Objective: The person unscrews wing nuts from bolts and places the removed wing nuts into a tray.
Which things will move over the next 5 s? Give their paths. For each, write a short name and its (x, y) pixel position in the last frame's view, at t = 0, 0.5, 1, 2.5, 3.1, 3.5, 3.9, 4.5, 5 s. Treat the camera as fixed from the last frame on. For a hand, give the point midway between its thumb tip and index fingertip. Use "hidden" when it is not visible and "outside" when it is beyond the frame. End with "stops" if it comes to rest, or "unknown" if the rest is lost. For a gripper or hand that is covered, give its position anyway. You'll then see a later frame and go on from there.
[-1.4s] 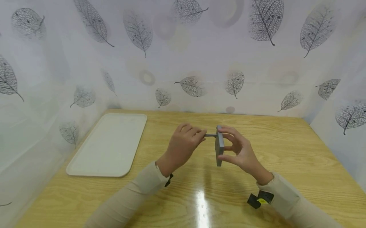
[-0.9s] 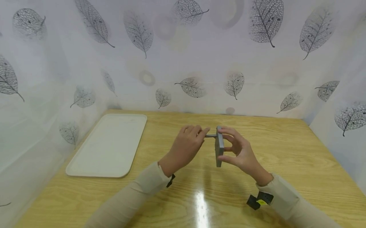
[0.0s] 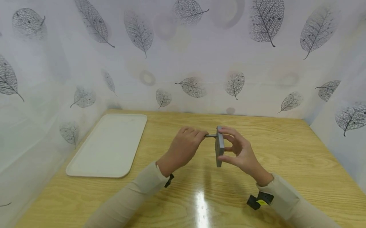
gray metal plate with bolt: (220, 146) (224, 141) (225, 141) (225, 140) (226, 141) (226, 140) (228, 140) stops
left hand: (204, 137) (187, 136) (171, 137) (172, 136) (176, 134) (162, 130) (138, 131) (125, 136) (125, 137)
right hand: (218, 144) (224, 138) (225, 137) (224, 137) (226, 137) (227, 137) (229, 137) stops

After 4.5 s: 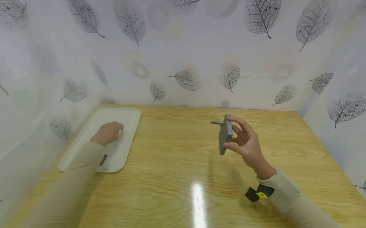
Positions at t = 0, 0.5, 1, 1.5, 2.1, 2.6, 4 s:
gray metal plate with bolt: (225, 134) (225, 134) (225, 134) (225, 134) (227, 134) (233, 134) hidden
small metal wing nut: hidden (120, 133) hidden hidden (114, 138) stops
left hand: (118, 131) (118, 132) (119, 130) (147, 122) (195, 141) (190, 142) unknown
right hand: (226, 130) (225, 131) (225, 130) (226, 130) (228, 127) (234, 121) unknown

